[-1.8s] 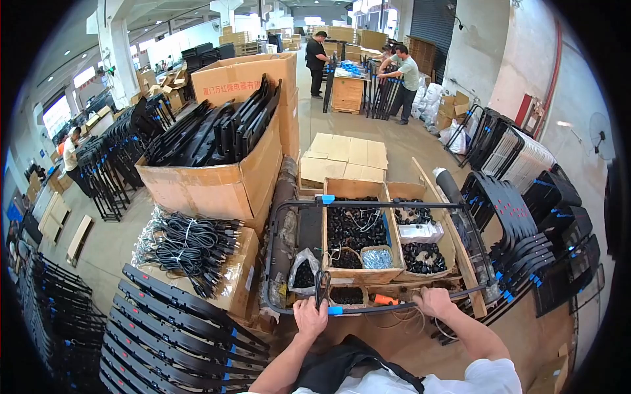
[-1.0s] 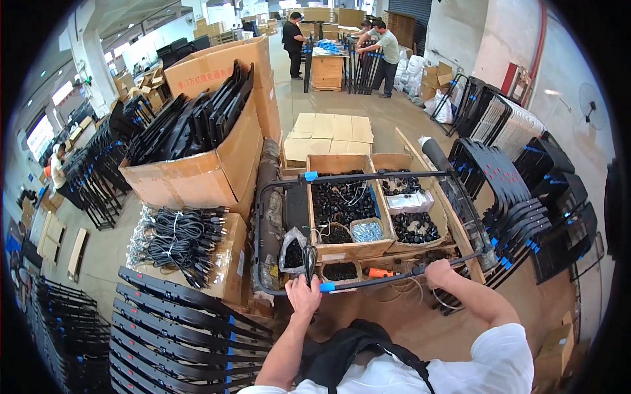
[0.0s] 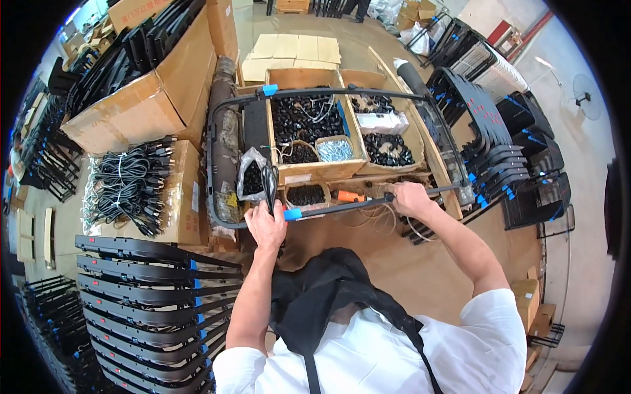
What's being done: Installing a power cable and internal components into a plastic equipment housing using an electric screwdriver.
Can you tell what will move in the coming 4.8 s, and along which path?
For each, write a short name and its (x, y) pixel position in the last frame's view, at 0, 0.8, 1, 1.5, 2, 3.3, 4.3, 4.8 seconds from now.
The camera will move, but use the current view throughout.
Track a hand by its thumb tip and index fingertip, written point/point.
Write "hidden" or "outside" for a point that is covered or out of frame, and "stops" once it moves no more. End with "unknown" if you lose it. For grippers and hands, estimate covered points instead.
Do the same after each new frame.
black power cable: (270, 185) (272, 189) (272, 188) (274, 187) (274, 187) (300, 184) (312, 219) (298, 222)
left hand: (279, 202)/(271, 208) (281, 206)/(274, 211) (280, 204)/(273, 210) (281, 205)/(273, 209) (281, 205)/(275, 209) (300, 213)/(294, 208) (297, 240)/(304, 253) (243, 246)/(231, 228)
right hand: (400, 197)/(401, 196) (403, 200)/(406, 202) (407, 204)/(405, 201) (398, 204)/(399, 195) (386, 198)/(392, 183) (310, 146)/(290, 159) (339, 106)/(332, 110) (302, 167)/(299, 192)

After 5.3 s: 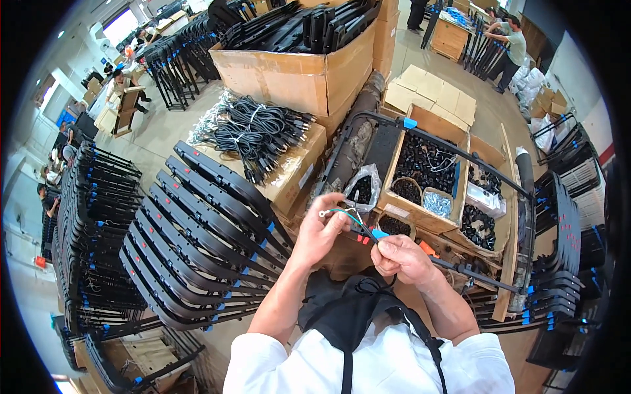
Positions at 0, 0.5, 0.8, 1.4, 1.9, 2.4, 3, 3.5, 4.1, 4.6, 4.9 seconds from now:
black power cable: (369, 234) (364, 255) (365, 257) (363, 252) (348, 260) (345, 257) (337, 256) (338, 253) (335, 248) (336, 246) (334, 242)
left hand: (349, 218)/(346, 202) (346, 212)/(360, 215) (350, 219)/(367, 219) (340, 219)/(349, 222) (331, 236)/(337, 238) (337, 232)/(343, 234) (334, 232)/(339, 237) (336, 232)/(340, 238) (323, 227)/(332, 235) (335, 270)/(334, 274) (327, 262)/(326, 267)
right hand: (385, 241)/(378, 263) (378, 262)/(379, 282) (378, 263)/(378, 282) (369, 262)/(370, 258) (355, 269)/(356, 269) (349, 265)/(348, 270) (340, 262)/(338, 268) (341, 260)/(338, 266) (336, 254)/(334, 258) (335, 247)/(335, 252) (349, 220)/(357, 231)

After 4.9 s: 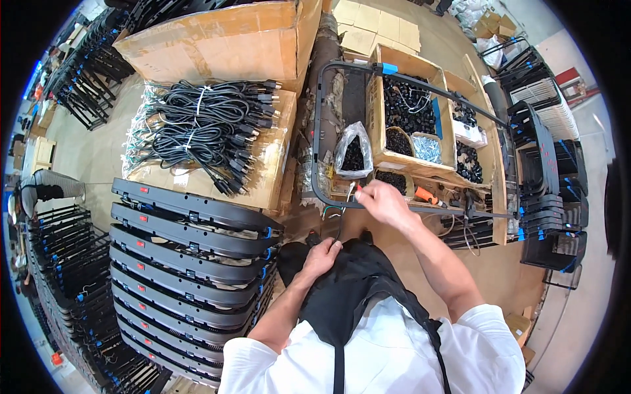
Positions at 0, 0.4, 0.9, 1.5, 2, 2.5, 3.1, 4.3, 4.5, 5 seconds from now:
black power cable: (341, 223) (334, 224) (340, 196) (336, 177) (329, 178) (329, 173) (331, 166) (338, 168) (337, 170) (334, 174)
small black cable clip: hidden hidden hidden hidden hidden hidden hidden (360, 154) (365, 176) (340, 213)
left hand: (338, 243)/(336, 247) (324, 243)/(325, 245) (331, 238)/(332, 235) (335, 216)/(337, 215) (335, 214)/(338, 218) (333, 215)/(335, 217) (335, 213)/(338, 216) (341, 209)/(344, 213) (340, 209)/(343, 214) (338, 208)/(335, 212)
right hand: (357, 199)/(366, 205) (339, 186)/(342, 193) (357, 144)/(351, 152) (338, 148)/(343, 156) (322, 152)/(325, 157) (346, 151)/(346, 154) (339, 164)/(342, 165) (361, 154)/(362, 153) (372, 171)/(368, 166) (346, 211)/(341, 211)

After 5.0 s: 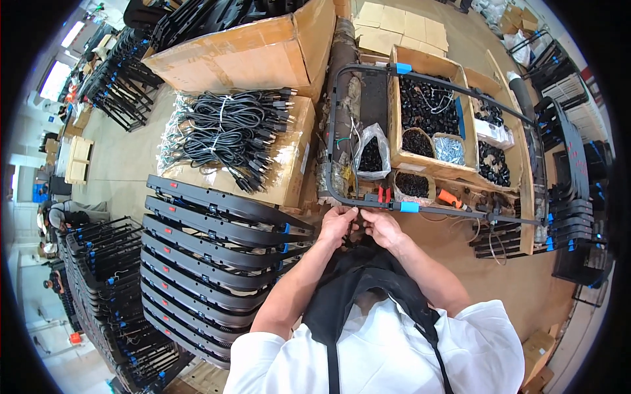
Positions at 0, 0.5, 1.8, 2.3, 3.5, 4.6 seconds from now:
black power cable: (353, 175) (354, 176) (349, 183) (349, 179) (365, 184) (358, 176)
red-handled pliers: (384, 193) (384, 193) hidden hidden (384, 195) (366, 228)
small black cable clip: (359, 213) (358, 212) (347, 215) (346, 213) (354, 216) (357, 211)
left hand: (355, 208)/(353, 212) (355, 210)/(358, 217) (348, 219)/(350, 222) (349, 218)/(351, 218) (349, 221)/(353, 224) (356, 213)/(362, 217)
right hand: (364, 212)/(360, 211) (362, 215)/(356, 213) (354, 214)/(349, 211) (354, 215)/(350, 213) (375, 216)/(390, 195) (375, 249)/(379, 221)

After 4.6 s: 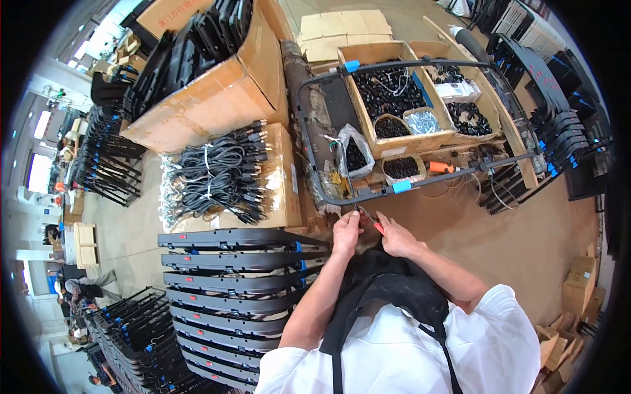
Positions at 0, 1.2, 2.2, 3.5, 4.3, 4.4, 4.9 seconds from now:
black power cable: (346, 177) (354, 166) (368, 148) stops
red-handled pliers: (371, 222) (380, 219) (355, 229) (407, 186) (380, 187) stops
left hand: (356, 211)/(363, 213) (328, 209)/(330, 209) (353, 178)/(345, 182) (362, 180)/(354, 186) (172, 98)/(165, 101) (149, 98)/(137, 99) (151, 82)/(150, 81)
right hand: (386, 238)/(381, 211) (380, 246)/(368, 211) (355, 247)/(362, 211) (385, 193)/(387, 191) (429, 211)/(426, 211) (428, 214)/(426, 215) (430, 219)/(432, 222)

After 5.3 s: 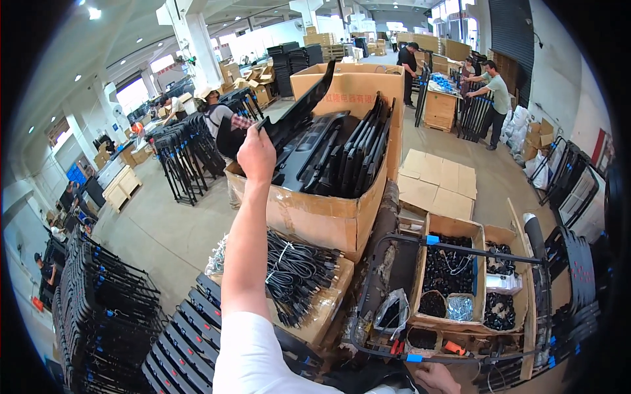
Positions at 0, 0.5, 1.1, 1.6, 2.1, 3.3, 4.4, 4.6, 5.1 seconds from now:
black vented plastic cover: (296, 110) (453, 234) (387, 293) (378, 293) (384, 285) stops
orange electric screwdriver: (455, 348) (455, 348) (455, 348) (455, 348) (455, 348) (455, 348) (466, 351) (463, 361) (497, 368)
left hand: (262, 129)/(259, 127) (410, 303)/(425, 287) (339, 317)/(343, 311) (344, 318)/(347, 312) (421, 313)/(420, 311) (410, 346)/(409, 344) (428, 335)/(424, 341) (430, 325)/(427, 331) (425, 321)/(426, 328)
right hand: (420, 371)/(420, 368) (474, 238)/(457, 227) (392, 308)/(388, 296) (381, 309)/(375, 303) (451, 321)/(446, 319) (437, 363)/(432, 363) (453, 348)/(451, 349) (452, 364)/(455, 358) (467, 372)/(480, 355)

